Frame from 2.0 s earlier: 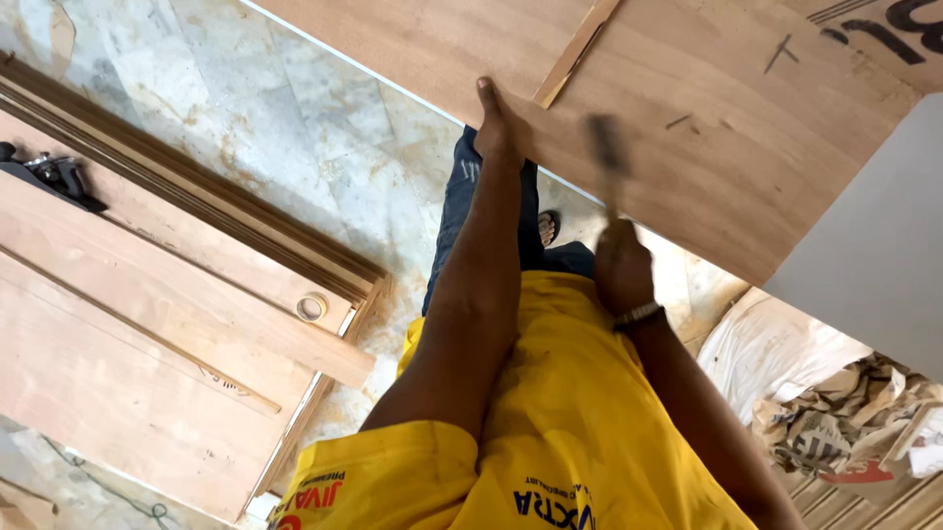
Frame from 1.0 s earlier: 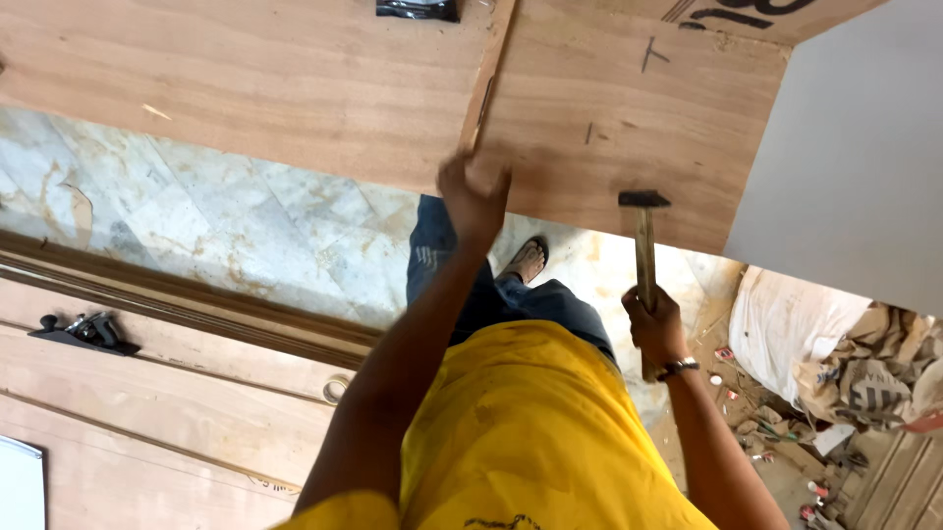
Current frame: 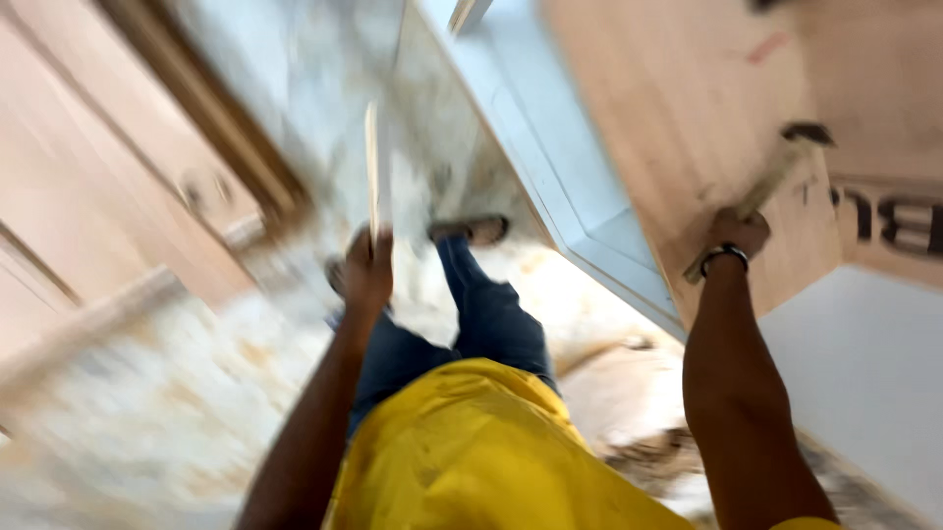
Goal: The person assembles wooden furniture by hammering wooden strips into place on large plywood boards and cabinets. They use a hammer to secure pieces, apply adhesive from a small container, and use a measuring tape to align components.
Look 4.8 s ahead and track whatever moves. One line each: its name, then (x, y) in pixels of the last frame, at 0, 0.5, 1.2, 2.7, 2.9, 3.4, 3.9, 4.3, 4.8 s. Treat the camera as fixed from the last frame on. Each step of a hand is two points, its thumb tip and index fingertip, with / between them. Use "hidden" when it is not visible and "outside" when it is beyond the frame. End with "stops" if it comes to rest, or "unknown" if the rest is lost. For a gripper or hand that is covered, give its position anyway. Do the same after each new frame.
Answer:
hammer with wooden handle: (760, 191) (780, 193) (772, 261) (728, 112) outside outside outside outside outside
short plywood strip with one white face: (373, 184) (373, 307) (415, 279) outside outside outside outside outside outside
left hand: (386, 230)/(388, 242) (367, 310)/(363, 309) (409, 280)/(408, 278) outside outside outside outside outside outside
right hand: (732, 203)/(737, 212) (771, 183)/(761, 193) (770, 187)/(772, 191) (695, 151)/(690, 153) (642, 0)/(642, 18) outside outside outside outside

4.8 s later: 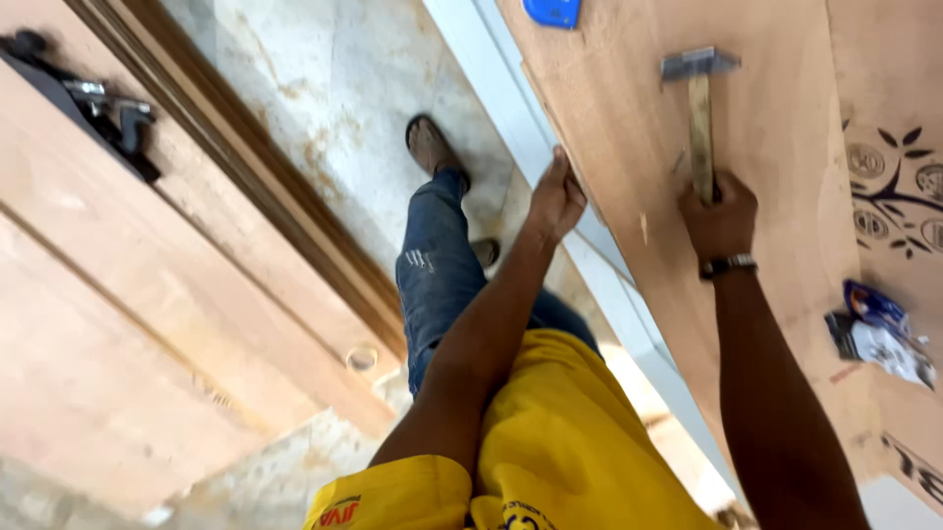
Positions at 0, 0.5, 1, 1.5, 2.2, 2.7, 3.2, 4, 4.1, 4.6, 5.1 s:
hammer with wooden handle: (700, 135) (733, 195) (734, 174) (716, 130) (723, 276) (666, 165) (715, 228) (684, 194) (696, 200) (790, 108) (633, 258)
short plywood strip with one white face: (557, 140) (560, 160) (562, 124) (526, 141) (755, 128) (755, 128) (755, 128) (755, 128) (755, 128) (738, 112) (550, 191)
small metal nail: (678, 162) (678, 162) (678, 162) (690, 226) (708, 314) (635, 201) (644, 129) (626, 130) (625, 137) hidden hidden
left hand: (545, 141)/(583, 142) (554, 160)/(600, 147) (565, 147)/(611, 131) (533, 164)/(541, 176) (694, 309)/(699, 292) (618, 207)/(626, 195) (637, 135)/(635, 126) (620, 133)/(619, 127) (617, 134)/(617, 127) (580, 198)/(565, 181) (552, 192)/(564, 192)
right hand: (690, 183)/(698, 184) (701, 232)/(697, 234) (703, 216)/(701, 217) (680, 171)/(679, 176) (702, 312)/(695, 309) (668, 219)/(663, 210) (709, 294)/(704, 264) (686, 273)/(684, 248) (696, 250)/(696, 231) (731, 180)/(756, 178) (633, 313)/(642, 289)

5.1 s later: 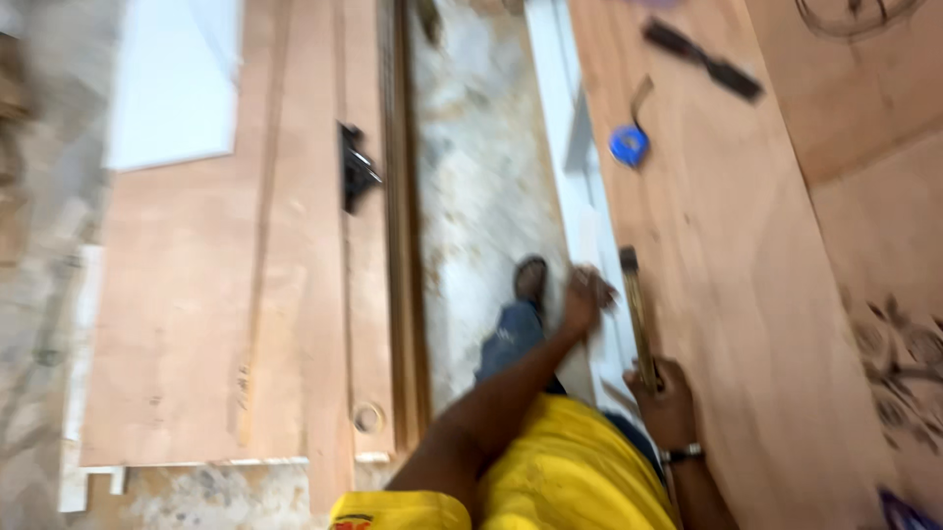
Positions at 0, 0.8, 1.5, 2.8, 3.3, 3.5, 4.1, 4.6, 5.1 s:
hammer with wooden handle: (638, 321) (745, 313) (747, 320) (693, 282) (682, 279) (678, 283) (678, 261) (697, 283) (776, 282)
short plywood strip with one white face: (592, 272) (624, 263) (621, 263) hidden hidden hidden hidden (608, 231) (606, 229)
left hand: (593, 267)/(602, 278) (615, 257)/(641, 264) (613, 257)/(653, 276) (606, 249)/(653, 260) (607, 244)/(651, 253) (606, 245)/(651, 254) (607, 240)/(654, 248) stops
right hand: (627, 372)/(641, 360) (713, 354)/(713, 356) (713, 346)/(714, 358) (672, 320)/(673, 326) (662, 323)/(664, 320) (663, 324)/(663, 325) (676, 316)/(676, 320) (678, 331)/(670, 336) (696, 325)/(690, 339)

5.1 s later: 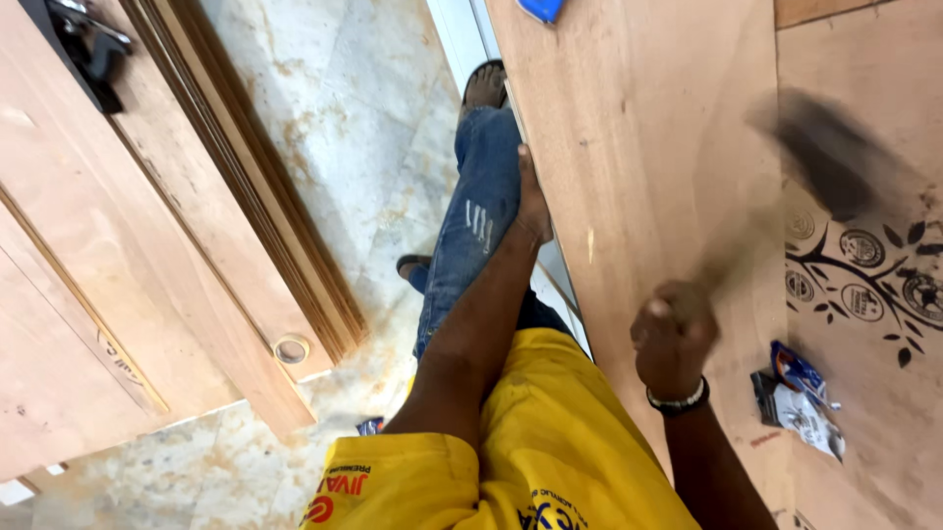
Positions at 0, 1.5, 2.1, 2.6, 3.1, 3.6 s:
hammer with wooden handle: (744, 236) (671, 233) (659, 210) (699, 204) (727, 221) (726, 219)
short plywood strip with one white face: (519, 130) hidden hidden (544, 133) (553, 157) (563, 167)
left hand: (520, 146)/(583, 136) (519, 143)/(584, 134) (527, 143)/(576, 134) (541, 148)/(576, 152) (551, 164)/(568, 173) (556, 181)/(567, 180)
right hand: (648, 296)/(640, 308) (614, 295)/(610, 299) (634, 277)/(626, 279) (659, 263)/(649, 272) (669, 274)/(660, 281) (665, 266)/(658, 277)

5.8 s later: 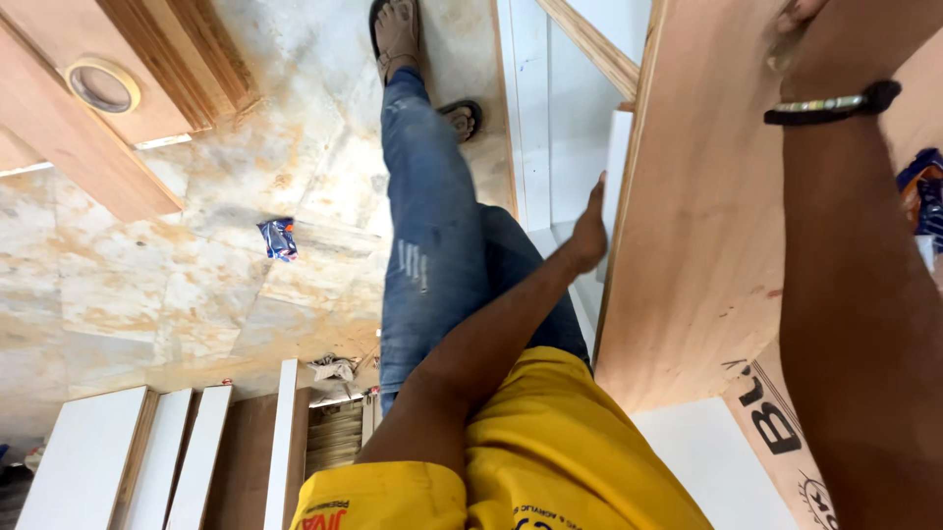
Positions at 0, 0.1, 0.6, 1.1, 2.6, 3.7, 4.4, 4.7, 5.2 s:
hammer with wooden handle: (781, 56) (777, 40) (772, 40) (837, 29) (735, 217) (544, 335) (528, 333) (522, 326) (581, 160)
short plywood strip with one white face: (614, 184) (613, 171) (610, 179) (583, 181) (612, 153) (567, 168) (589, 202) (507, 156) (291, 229)
left hand: (609, 180)/(629, 179) (626, 179)/(643, 170) (604, 181)/(632, 187) (567, 192)/(600, 195) (602, 133)/(663, 131) (574, 137)/(594, 146) (630, 169)/(588, 188) (511, 150)/(515, 149) (294, 217)/(300, 223)
right hand: outside outside outside outside (675, 277)/(667, 277) (563, 385)/(575, 374) (537, 383)/(553, 370) (516, 375)/(525, 364) (549, 215)/(557, 220)

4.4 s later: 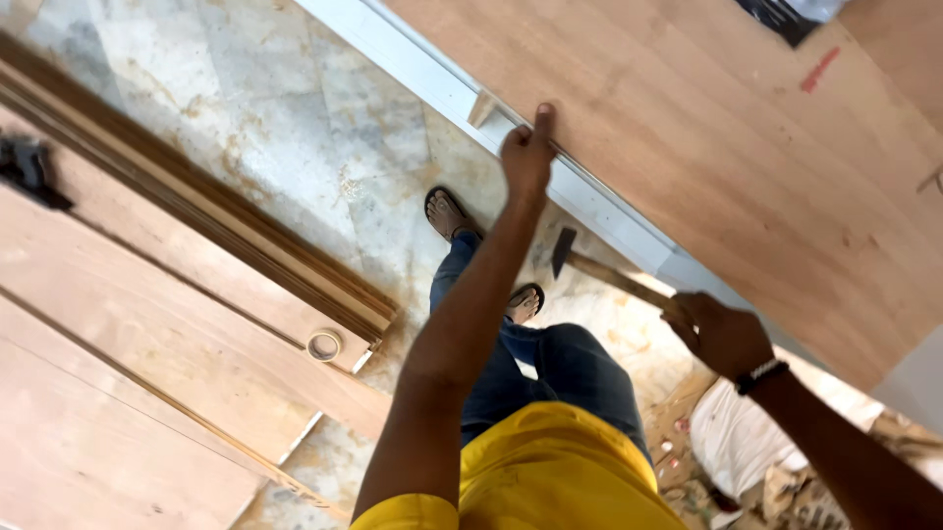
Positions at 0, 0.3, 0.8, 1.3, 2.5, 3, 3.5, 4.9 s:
hammer with wooden handle: (622, 283) (620, 286) (540, 138) (536, 138) (798, 135) (791, 134) outside outside
short plywood strip with one white face: (553, 149) (510, 183) (442, 352) (407, 356) (581, 153) (547, 118) (446, 34) outside
left hand: (548, 106)/(546, 143) (505, 175)/(514, 176) (439, 341)/(447, 345) (400, 342)/(408, 346) (572, 154)/(594, 128) (538, 114)/(544, 90) (422, 21)/(437, 9) outside
right hand: (668, 320)/(679, 302) (647, 329)/(656, 319) (554, 186)/(571, 188) (557, 188)/(566, 188) (780, 191)/(782, 212) (780, 193)/(779, 210) outside outside

